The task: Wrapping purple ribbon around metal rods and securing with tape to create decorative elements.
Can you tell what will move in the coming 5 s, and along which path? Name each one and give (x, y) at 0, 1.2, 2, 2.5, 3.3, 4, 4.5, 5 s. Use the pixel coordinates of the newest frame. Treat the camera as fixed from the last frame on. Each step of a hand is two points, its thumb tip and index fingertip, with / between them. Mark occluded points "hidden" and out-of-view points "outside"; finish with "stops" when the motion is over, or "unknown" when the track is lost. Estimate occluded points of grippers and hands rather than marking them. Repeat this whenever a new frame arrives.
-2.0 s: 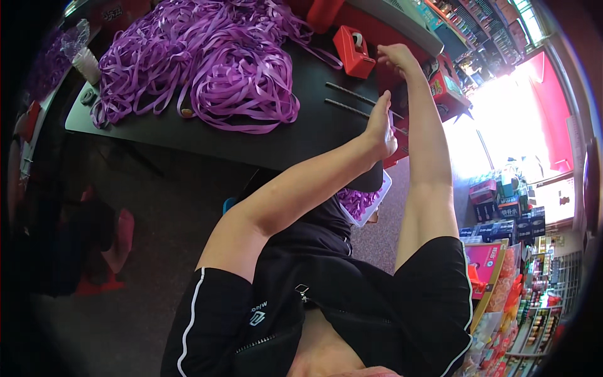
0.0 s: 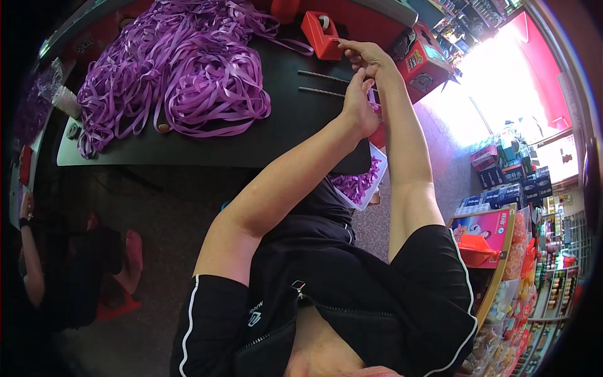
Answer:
piece of clear tape: hidden (335, 39) hidden hidden (379, 83) (366, 91) hidden hidden
left hand: (359, 66)/(377, 77) (354, 68)/(376, 77) (367, 73)/(375, 79) (378, 83)/(375, 83) (372, 81)/(370, 77) stops
right hand: (342, 40)/(341, 47) (339, 41)/(336, 45) (387, 60)/(376, 78) (390, 75)/(377, 90) (387, 88)/(380, 88) (367, 91)/(370, 99) (367, 94)/(374, 96) (389, 86)/(379, 97)

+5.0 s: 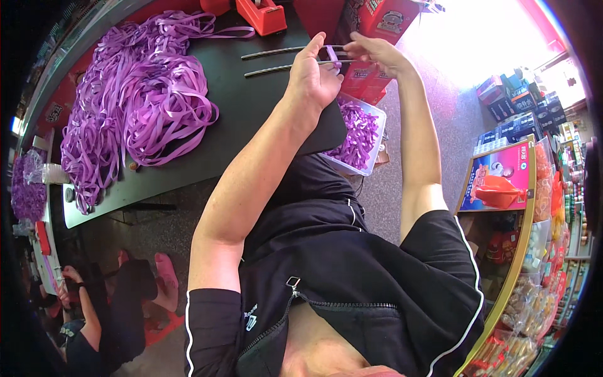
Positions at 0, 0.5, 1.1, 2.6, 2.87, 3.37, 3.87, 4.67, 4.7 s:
right hand: (354, 38)/(349, 52) (335, 61)/(322, 63) (341, 56)/(335, 57) (346, 60)/(337, 57) (350, 63)/(340, 65) (347, 57)/(346, 61) (321, 60)/(314, 60) (359, 63)/(354, 67) (365, 57)/(361, 61)

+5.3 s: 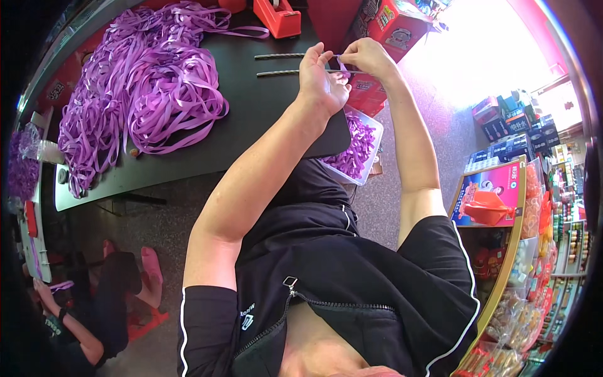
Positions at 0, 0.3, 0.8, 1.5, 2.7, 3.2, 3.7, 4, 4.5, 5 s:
small purple ribbon bundle: (342, 65) (342, 65) (343, 66) (339, 66) (343, 77) (346, 78) (353, 80) (379, 82) hidden hidden
left hand: (320, 45)/(336, 53) (320, 44)/(337, 52) (319, 43)/(338, 51) (319, 44)/(337, 52) (307, 153)/(315, 132) (308, 157)/(320, 128) (310, 154)/(323, 120) (310, 157)/(324, 121) (266, 151)/(276, 130) (165, 180)/(158, 166)
right hand: (342, 59)/(347, 60) (348, 59)/(352, 61) (355, 59)/(356, 61) (339, 59)/(334, 64) (367, 63)/(363, 72) (352, 82)/(350, 88) (345, 63)/(340, 63) (375, 65)/(369, 65) (394, 97)/(393, 93) (241, 34)/(232, 29)

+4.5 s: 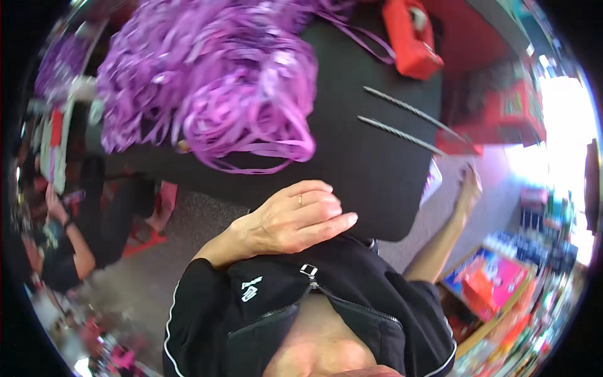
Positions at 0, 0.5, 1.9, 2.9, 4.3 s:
left hand: (331, 223)/(351, 217) (214, 194)/(211, 188) (216, 171)/(199, 171) (217, 172)/(198, 171) (455, 233)/(473, 197)
right hand: (468, 171)/(469, 165) (370, 80)/(361, 67) (241, 20)/(244, 12) (246, 39)/(240, 32) (473, 209)/(470, 204)

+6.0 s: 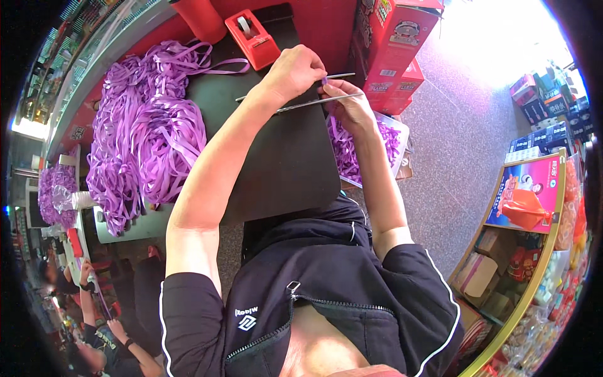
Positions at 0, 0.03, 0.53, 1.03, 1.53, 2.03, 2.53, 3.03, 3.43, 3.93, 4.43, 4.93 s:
long purple ribbon loop: (325, 83) (326, 83) (327, 98) (331, 104) (335, 112) (334, 109) (331, 113) (342, 133) (360, 152) (353, 144) (351, 143) (354, 155)
right hand: (329, 84)/(325, 82) (329, 84)/(325, 82) (327, 89)/(323, 76) (339, 132)/(338, 128) (340, 138)/(338, 135) (344, 134)/(346, 129) (340, 152)/(343, 146) (353, 195)/(353, 190) (380, 233)/(381, 229) (371, 221)/(376, 210) (367, 216)/(370, 205) (371, 236)/(371, 236)

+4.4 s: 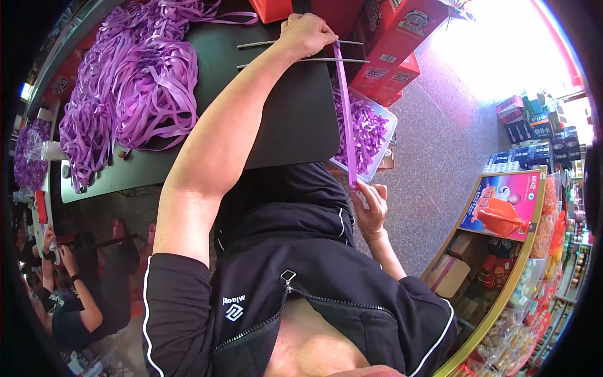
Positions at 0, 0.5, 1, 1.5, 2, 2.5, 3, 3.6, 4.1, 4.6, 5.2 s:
long purple ribbon loop: (347, 113) (351, 121) (372, 49) (375, 112) (357, 119) (378, 102) (337, 25) (331, 55) (342, 83) (348, 78) (344, 48)
left hand: (333, 38)/(330, 36) (334, 38)/(331, 35) (338, 39)/(334, 37) (336, 39)/(333, 37) (335, 38)/(331, 37) (336, 39)/(330, 38) (331, 44)/(334, 41) (319, 43)/(325, 36) (323, 41)/(331, 38) stops
right hand: (354, 193)/(358, 180) (362, 208)/(364, 207) (490, 68)/(470, 27) (427, 188)/(424, 162) (370, 210)/(379, 194) (449, 196)/(451, 175) outside (320, 42)/(310, 41) (384, 135)/(368, 119) (413, 124)/(389, 97) (420, 28)/(393, 0)

